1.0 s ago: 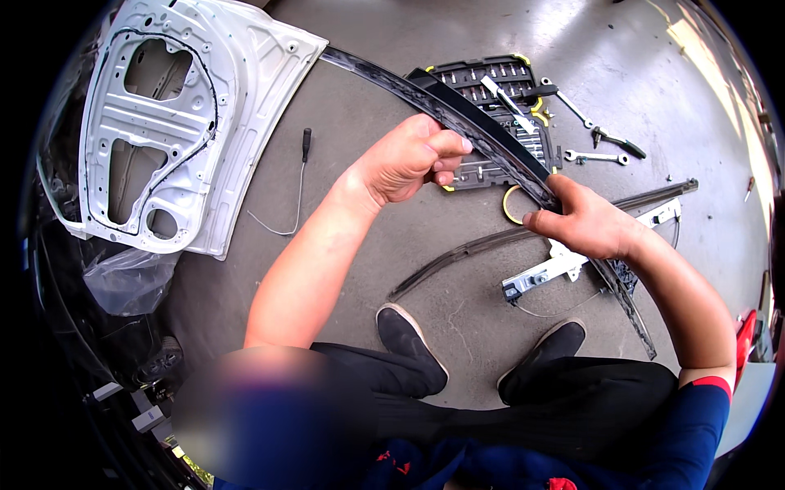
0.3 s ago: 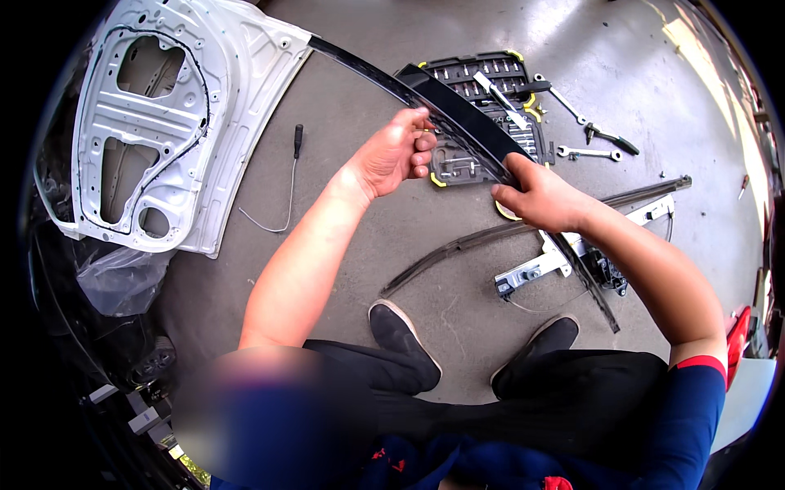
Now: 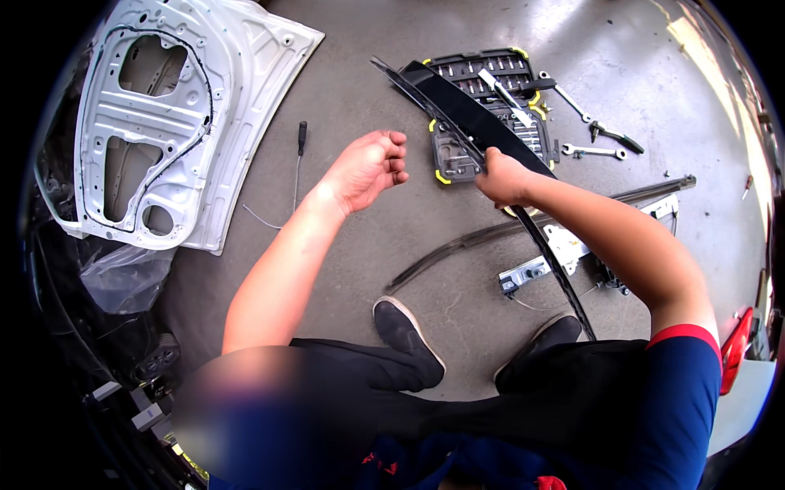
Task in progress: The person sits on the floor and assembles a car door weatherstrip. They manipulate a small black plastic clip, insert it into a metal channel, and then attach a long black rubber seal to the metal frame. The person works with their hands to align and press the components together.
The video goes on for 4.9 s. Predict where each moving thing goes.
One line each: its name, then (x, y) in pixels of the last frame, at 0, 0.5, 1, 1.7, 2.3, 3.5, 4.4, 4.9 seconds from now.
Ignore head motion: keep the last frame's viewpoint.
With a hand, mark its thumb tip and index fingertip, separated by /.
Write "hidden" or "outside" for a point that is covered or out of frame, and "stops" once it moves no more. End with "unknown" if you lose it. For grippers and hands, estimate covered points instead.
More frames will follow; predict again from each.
long black weatherstrip channel with gray residue: (493, 178) (498, 193) (547, 224) (547, 224) (547, 224) (547, 224) (522, 210) (521, 213)
small black plastic clip: hidden hidden (403, 189) (577, 189) hidden (585, 269) hidden hidden
left hand: (395, 142)/(404, 141) (378, 192)/(390, 185) (391, 173)/(434, 148) (579, 173)/(572, 192) (586, 175)/(581, 197) (567, 230)/(572, 239) (571, 272)/(577, 283) (573, 268)/(576, 280)
right hand: (475, 178)/(489, 171) (483, 179)/(484, 163) (459, 202)/(448, 179) (589, 202)/(596, 194) (599, 198)/(594, 189) (591, 274)/(589, 271) (584, 295)/(585, 274) (585, 299)/(584, 275)

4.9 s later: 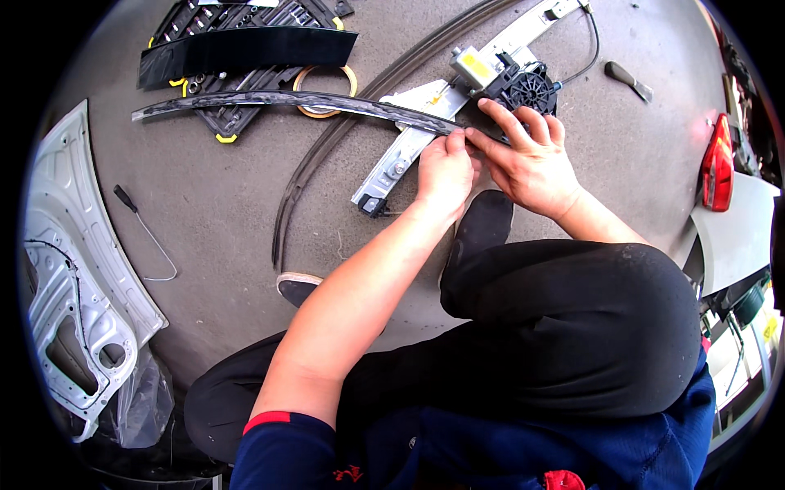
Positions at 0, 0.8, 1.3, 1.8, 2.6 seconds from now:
long black weatherstrip channel with gray residue: (343, 104) (350, 112) (348, 113) (340, 110) (314, 101)
left hand: (460, 128)/(475, 139) (461, 141)/(475, 156) (455, 142)/(473, 151) (462, 142)/(476, 159) (459, 138)/(485, 146)
right hand: (495, 163)/(475, 134) (488, 150)/(486, 141) (489, 150)/(488, 144) (488, 143)/(479, 143) (505, 151)/(494, 143)

